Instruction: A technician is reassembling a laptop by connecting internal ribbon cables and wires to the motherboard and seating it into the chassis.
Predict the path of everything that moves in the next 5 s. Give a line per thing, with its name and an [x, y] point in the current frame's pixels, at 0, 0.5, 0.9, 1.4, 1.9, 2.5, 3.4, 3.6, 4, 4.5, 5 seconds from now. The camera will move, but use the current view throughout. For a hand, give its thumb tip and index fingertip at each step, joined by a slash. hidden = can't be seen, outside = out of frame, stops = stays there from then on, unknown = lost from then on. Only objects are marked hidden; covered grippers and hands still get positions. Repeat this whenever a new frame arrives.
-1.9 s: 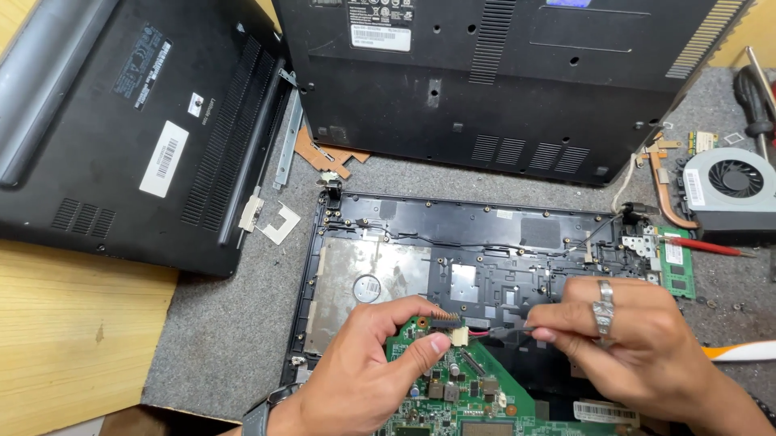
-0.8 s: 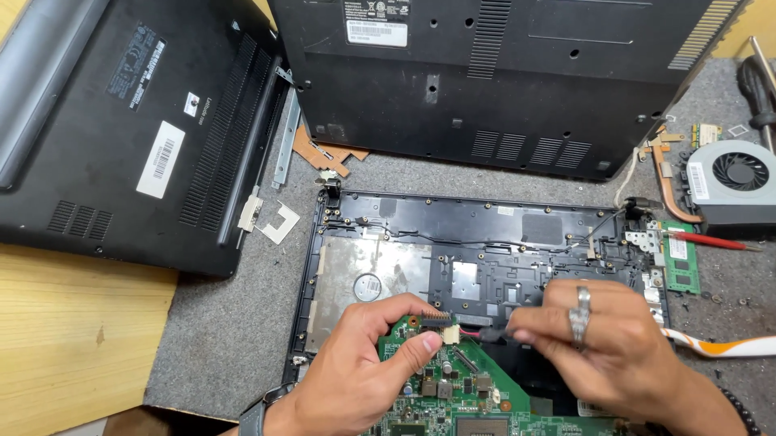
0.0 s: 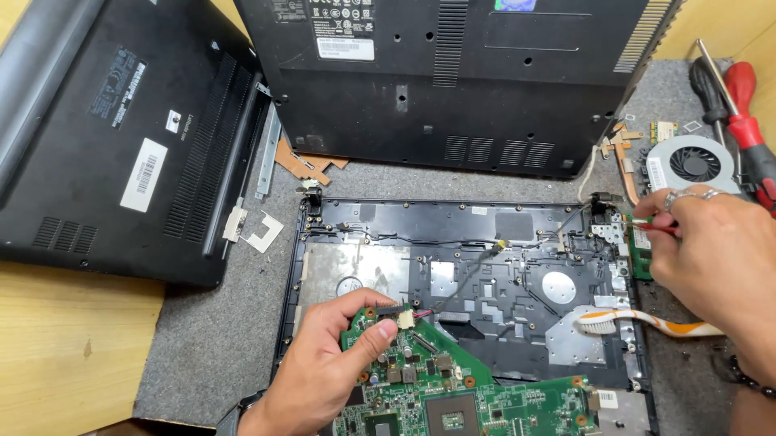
green laptop motherboard: [455, 402] [463, 386] [447, 368] [447, 370] [450, 372] [447, 396] [387, 397] [389, 398] stops
red tweezers: [658, 228] [667, 190] [570, 272] [509, 311] [609, 231] [598, 252] [645, 231] [641, 232] [632, 216] [615, 229] [554, 294]
black power jack cable: [467, 281] [457, 268] [449, 257] [450, 259] [446, 261] [432, 285] [460, 353] [458, 336] [459, 339] [459, 343] [462, 350]
left hand: [396, 319]/[405, 320] [390, 305]/[401, 303] [377, 295]/[389, 294] [378, 299]/[390, 297] [377, 301]/[384, 307] [366, 324]/[374, 331] [364, 366]/[380, 363] [365, 365]/[381, 363] [368, 368]/[381, 365] stops
right hand: [659, 232]/[651, 233] [661, 187]/[666, 178] [595, 261]/[608, 256] [533, 311]/[536, 302] [622, 220]/[624, 220] [610, 243]/[606, 245] [653, 219]/[651, 228] [654, 215]/[652, 226] [653, 204]/[637, 228] [634, 218]/[616, 249] [562, 282]/[551, 295]

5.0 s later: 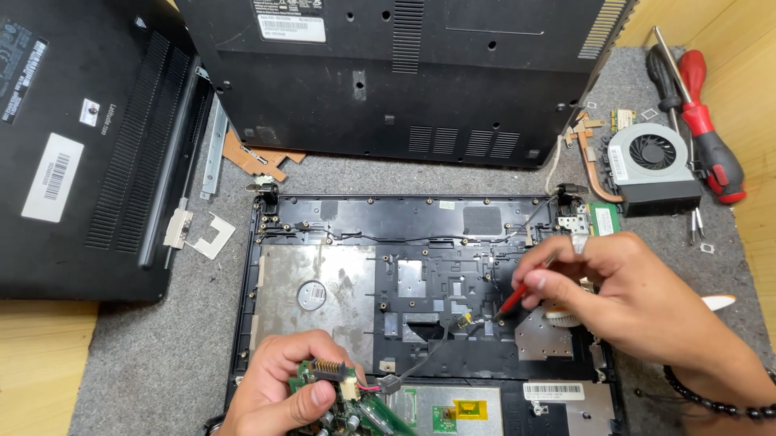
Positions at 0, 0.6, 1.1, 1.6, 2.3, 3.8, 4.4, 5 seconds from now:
red tweezers: [521, 292] [544, 254] [550, 259] [554, 264] [554, 254] [561, 339] [559, 337] [546, 345]
orange and white toothbrush: [709, 304] [709, 304] [709, 304] [709, 304] [709, 304] [709, 304] [709, 304] [690, 290]
right hand: [528, 277]/[518, 290] [561, 236]/[554, 251] [559, 244]/[556, 262] [563, 246]/[562, 270] [567, 237]/[567, 263] [554, 340]/[578, 344] [551, 338]/[583, 341] [546, 345]/[562, 355]

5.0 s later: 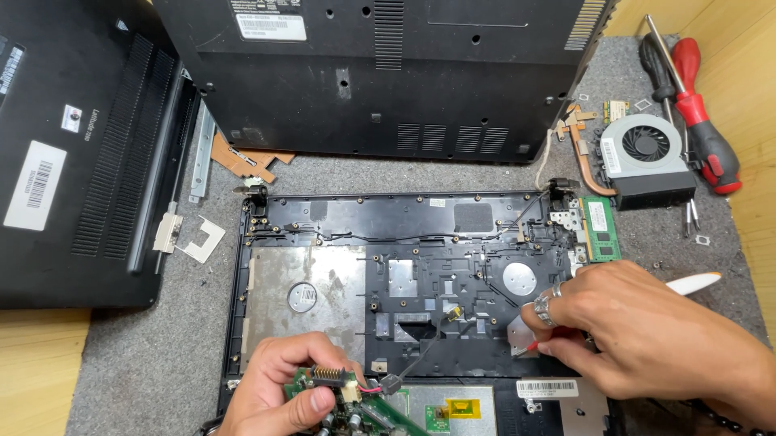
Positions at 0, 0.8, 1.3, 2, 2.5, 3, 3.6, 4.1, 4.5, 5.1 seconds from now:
green laptop motherboard: [365, 418] [365, 420] [365, 421] [365, 420] [363, 422] [365, 421] [417, 386] [403, 331] [397, 336] [380, 342]
red tweezers: [543, 343] [548, 338] [550, 335] [560, 330] [550, 316] [548, 313] [564, 261] [447, 361] [443, 381] [427, 408]
orange and white toothbrush: [687, 285] [691, 282] [691, 282] [542, 282] [551, 258] [556, 288] stops
black power jack cable: [424, 349] [425, 349] [424, 350] [424, 350] [422, 351] [423, 351] [411, 285] [358, 232] [358, 232] [342, 236]
left hand: [329, 394]/[345, 385] [331, 395]/[347, 386] [330, 397]/[346, 388] [328, 398]/[344, 389] [328, 397]/[344, 390] [328, 398]/[345, 390] [331, 321]/[339, 322] [305, 311]/[298, 272] [325, 333]/[321, 269] [315, 338]/[317, 279]
right hand: [543, 343]/[560, 352] [540, 338]/[567, 347] [549, 335]/[582, 340] [548, 334]/[583, 339] [542, 324]/[558, 328] [544, 319]/[580, 321] [568, 261]/[551, 245] [451, 368]/[453, 346] [455, 386]/[446, 363] [459, 418]/[428, 403]

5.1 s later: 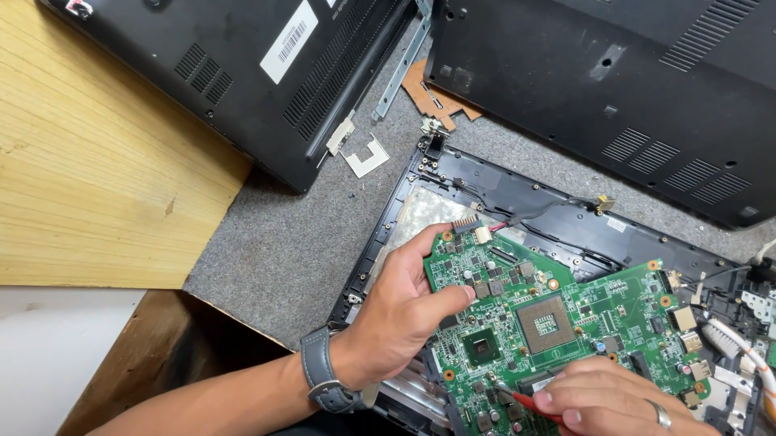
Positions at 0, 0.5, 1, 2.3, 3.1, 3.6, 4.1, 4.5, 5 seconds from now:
red tweezers: [533, 406] [516, 410] [464, 411] [629, 372] [615, 371] [602, 356] [597, 358] [592, 365] [589, 379]
left hand: [477, 289]/[492, 236] [476, 297]/[494, 242] [471, 299]/[494, 241] [469, 292]/[485, 238] [468, 291]/[485, 237] [467, 290]/[484, 238] [459, 286]/[464, 229] [467, 290]/[482, 236] [476, 278]/[485, 235]
right hand: [564, 431]/[542, 402] [523, 431]/[519, 395] [470, 405]/[480, 434] [586, 355]/[582, 349] [576, 365]/[570, 359] [637, 368]/[605, 336] [619, 370]/[608, 340] [618, 379]/[605, 354] [607, 397]/[604, 377]

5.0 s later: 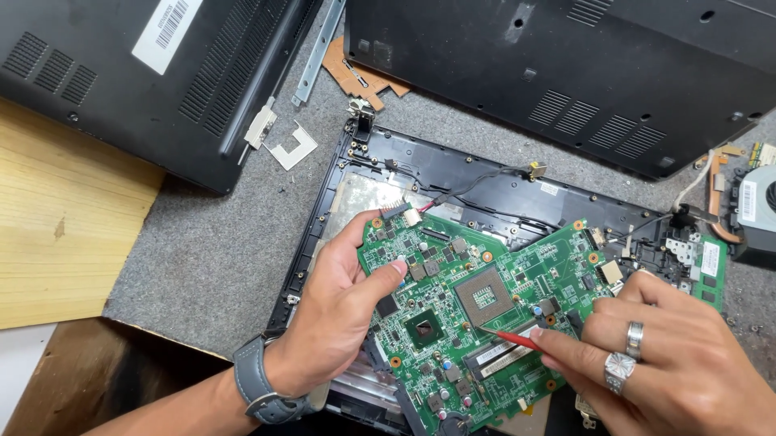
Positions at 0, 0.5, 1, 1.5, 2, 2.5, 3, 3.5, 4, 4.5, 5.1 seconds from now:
red tweezers: [524, 342] [516, 352] [519, 352] [519, 353] [519, 354] [511, 353] [509, 356] [518, 350] [518, 348] [509, 353] [512, 357]
left hand: [407, 257]/[416, 212] [410, 255]/[410, 206] [409, 254]/[416, 213] [407, 257]/[406, 212] [409, 256]/[411, 215] [406, 262]/[382, 208] [410, 258]/[410, 227] [408, 261]/[398, 215] [409, 262]/[387, 208] [407, 257]/[402, 217] [410, 258]/[409, 217]
right hand: [540, 357]/[537, 338] [526, 356]/[566, 372] [543, 383]/[544, 368] [540, 380]/[548, 372] [539, 379]/[553, 376] [533, 374]/[539, 371] [529, 371]/[555, 395] [526, 367]/[535, 367] [531, 362]/[556, 380] [518, 369]/[538, 383] [525, 363]/[537, 377]

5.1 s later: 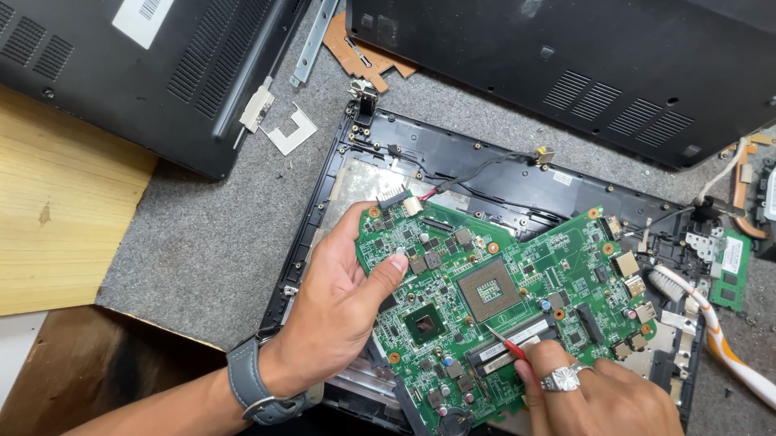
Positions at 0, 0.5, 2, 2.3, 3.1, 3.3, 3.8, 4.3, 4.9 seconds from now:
red tweezers: [515, 351] [508, 348] [532, 341] [580, 282] [521, 302] [530, 288] [535, 304] [508, 316] [506, 316]
left hand: [409, 249]/[409, 206] [408, 254]/[410, 213] [407, 253]/[406, 213] [405, 251]/[400, 197] [406, 250]/[377, 190] [404, 252]/[386, 197] [407, 254]/[396, 212] stops
right hand: [529, 359]/[541, 373] [516, 353]/[535, 371] [545, 343]/[533, 341] [581, 275]/[567, 270] [521, 300]/[535, 309] [539, 281]/[551, 296] [542, 290]/[559, 320] [525, 321]/[522, 314] [522, 310]/[528, 322]

